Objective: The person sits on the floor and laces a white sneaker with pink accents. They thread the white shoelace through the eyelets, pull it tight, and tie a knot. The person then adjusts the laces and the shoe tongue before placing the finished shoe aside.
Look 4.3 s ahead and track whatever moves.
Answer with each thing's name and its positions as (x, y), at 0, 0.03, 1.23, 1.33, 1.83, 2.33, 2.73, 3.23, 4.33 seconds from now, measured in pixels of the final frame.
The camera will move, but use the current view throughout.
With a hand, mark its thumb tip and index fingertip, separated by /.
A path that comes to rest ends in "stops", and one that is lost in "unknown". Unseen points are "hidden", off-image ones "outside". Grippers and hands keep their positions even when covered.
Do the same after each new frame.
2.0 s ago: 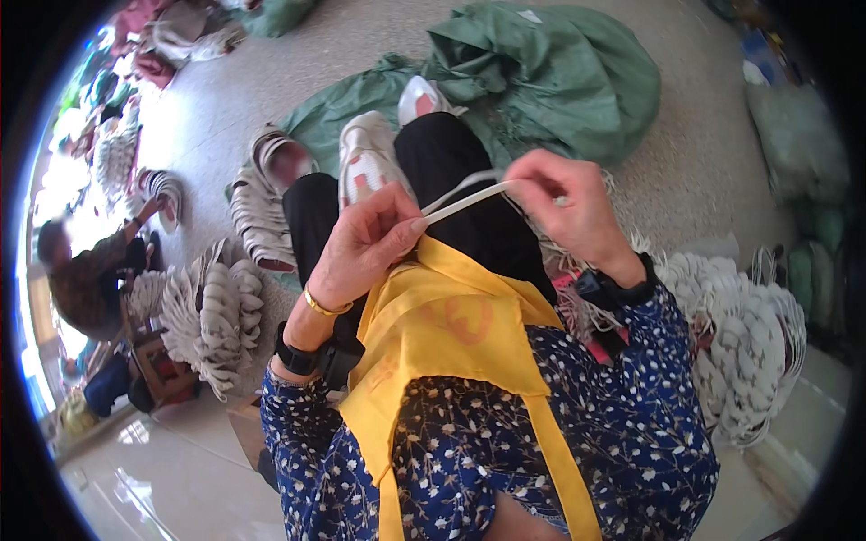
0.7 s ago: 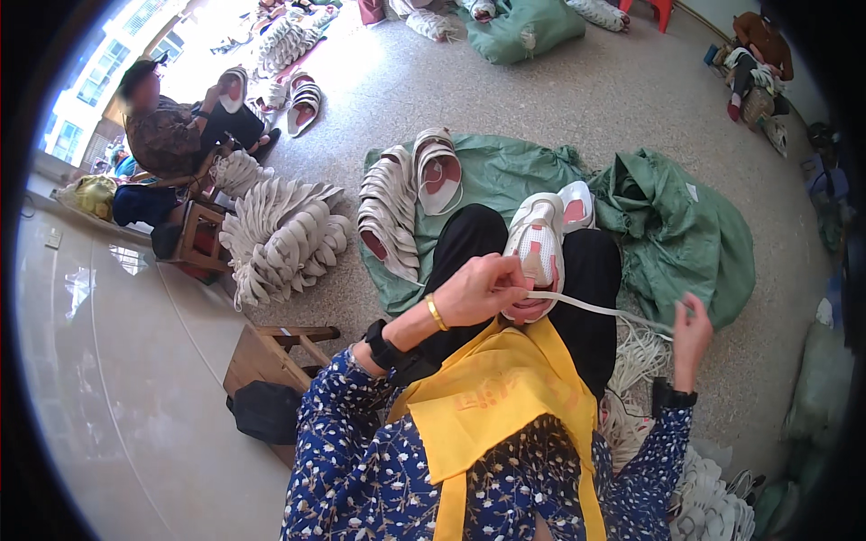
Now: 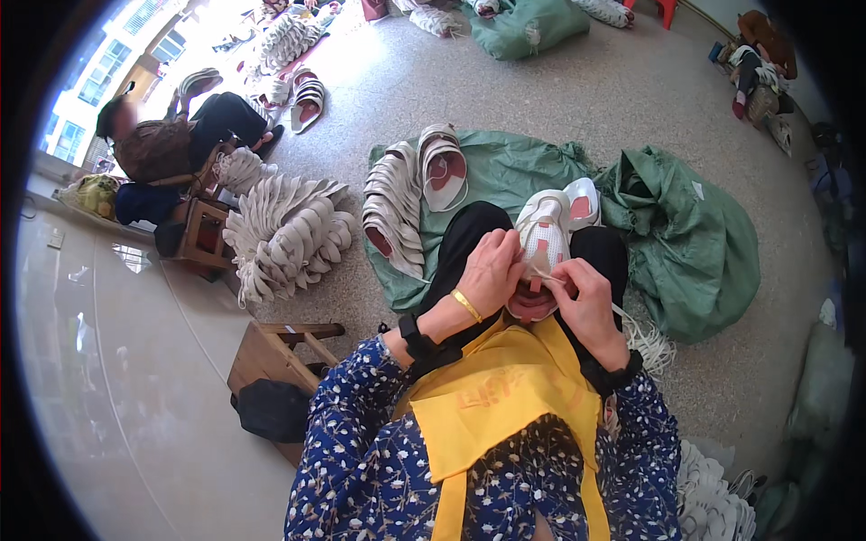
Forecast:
flat white shoelace: (549, 277) (549, 277) (614, 300) (615, 299) (585, 272) (573, 252) (572, 249) (566, 245) (552, 243)
left hand: (522, 262)/(516, 250) (522, 263)/(515, 252) (522, 287)/(517, 275) (524, 289)/(517, 277) (541, 260)/(529, 247) (550, 246)/(536, 239) (549, 245)/(535, 237) (549, 244)/(530, 239) (538, 247)/(532, 236)
right hand: (556, 280)/(560, 273) (556, 279)/(561, 273) (571, 299)/(576, 296) (572, 302)/(577, 299) (584, 277)/(587, 280) (572, 249)/(575, 250) (572, 247)/(576, 248) (570, 242)/(574, 243) (553, 247)/(559, 240)

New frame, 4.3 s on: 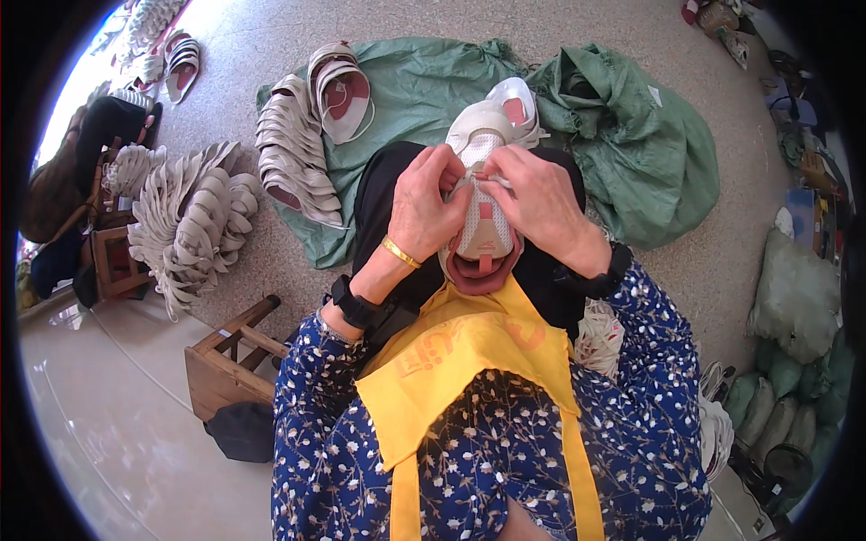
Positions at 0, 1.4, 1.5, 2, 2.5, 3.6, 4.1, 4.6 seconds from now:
left hand: (466, 183)/(457, 172) (401, 169)/(395, 153) (425, 179)/(427, 157) (421, 171)/(417, 169) (230, 201)/(226, 205) (180, 253)/(178, 253) (190, 260)/(188, 261) (157, 260)/(156, 261)
right hand: (486, 181)/(493, 171) (531, 185)/(525, 168) (532, 186)/(526, 171) (565, 185)/(562, 177) (633, 215)/(627, 206) (600, 215)/(597, 210) (666, 290)/(662, 286) (718, 295)/(715, 289)

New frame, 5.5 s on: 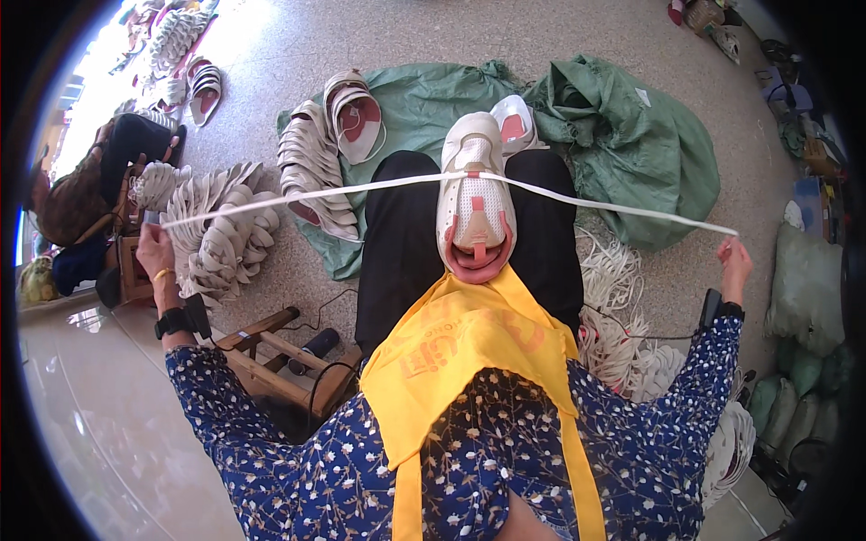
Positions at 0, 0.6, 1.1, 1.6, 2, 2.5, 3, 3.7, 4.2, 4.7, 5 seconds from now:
left hand: (159, 227)/(159, 227) (422, 217)/(416, 218) (440, 176)/(432, 173) (437, 173)/(435, 175) (441, 170)/(438, 172) (446, 169)/(440, 169) (449, 168)/(450, 164) (447, 170)/(440, 162) (485, 177)/(453, 161) (479, 179)/(454, 163) (478, 179)/(453, 163)
right hand: (733, 238)/(726, 239) (525, 198)/(521, 191) (508, 166)/(501, 155) (503, 167)/(501, 162) (497, 174)/(498, 168) (497, 174)/(498, 166) (493, 173)/(495, 169) (493, 176)/(503, 167) (500, 181)/(498, 171) (502, 179)/(501, 175) (496, 188)/(490, 181)

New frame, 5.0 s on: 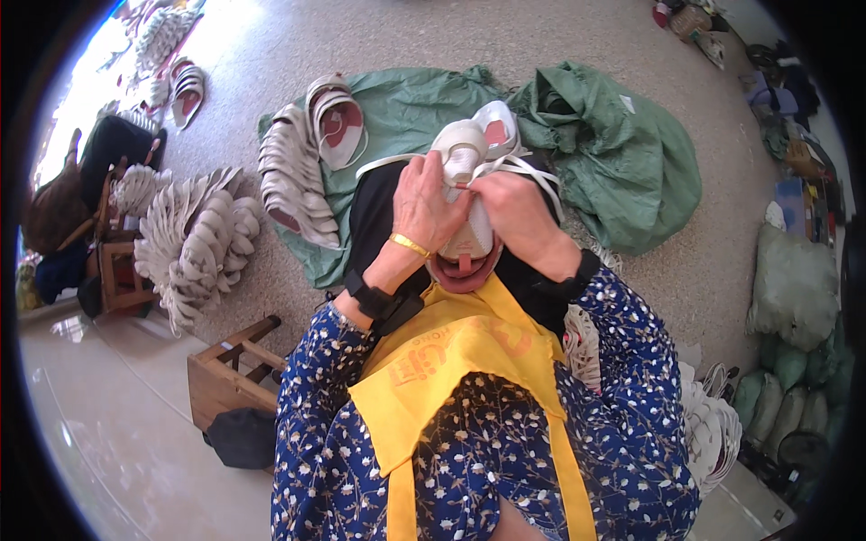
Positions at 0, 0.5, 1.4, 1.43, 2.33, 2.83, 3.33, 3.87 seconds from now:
flat white shoelace: (467, 185) (515, 169) (502, 172) (503, 173) (464, 185) (515, 194) (502, 161) (494, 170)
left hand: (466, 188)/(441, 172) (435, 210)/(436, 183) (432, 198)/(437, 185) (432, 198)/(438, 184) (436, 188)/(431, 183) (495, 226)/(493, 205) (493, 159)/(498, 166) (492, 160)/(488, 160)
right hand: (483, 197)/(477, 190) (472, 202)/(472, 190) (448, 194)/(453, 190) (448, 194)/(453, 190) (478, 217)/(484, 215) (541, 195)/(550, 197) (517, 118)/(504, 110) (496, 135)/(491, 138)

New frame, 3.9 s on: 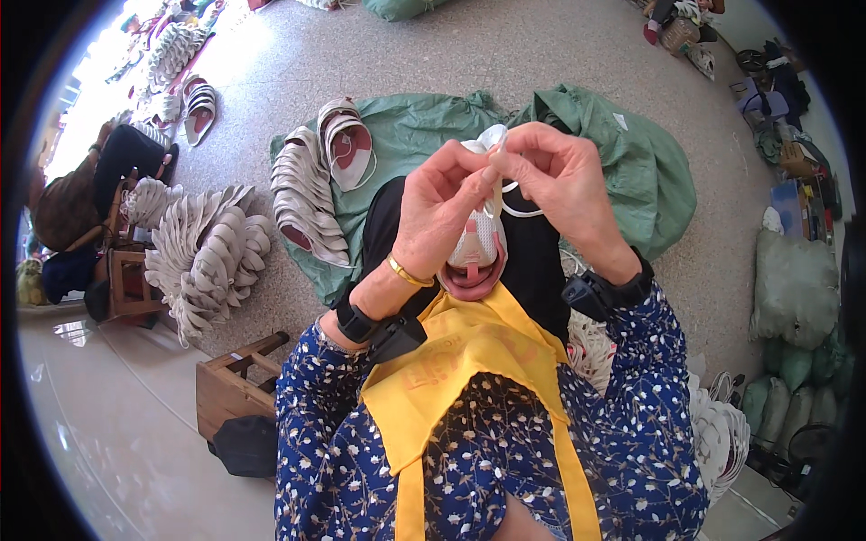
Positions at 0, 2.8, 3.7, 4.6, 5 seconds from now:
flat white shoelace: (497, 183) (469, 199) stops
left hand: (495, 174)/(491, 174) (443, 196)/(433, 191) (448, 197)/(441, 201) (439, 190)/(435, 198) (441, 201)/(436, 197)
right hand: (498, 150)/(494, 154) (517, 234)/(516, 232) (490, 189)/(482, 183) (492, 177)/(481, 182) (499, 192)/(499, 192)

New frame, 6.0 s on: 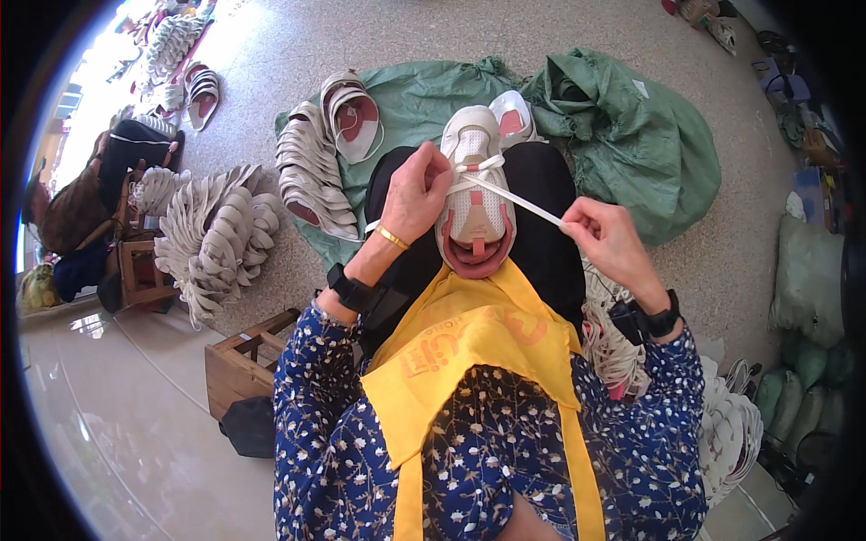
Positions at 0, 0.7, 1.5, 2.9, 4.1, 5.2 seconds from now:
left hand: (449, 172)/(444, 170) (413, 215)/(404, 208) (359, 211)/(352, 209) (176, 218)/(174, 220) (434, 188)/(430, 190) (441, 174)/(434, 178)
right hand: (565, 221)/(568, 225) (509, 197)/(519, 198) (574, 197)/(572, 191) (709, 247)/(708, 248) (507, 171)/(500, 162) (501, 174)/(507, 168)

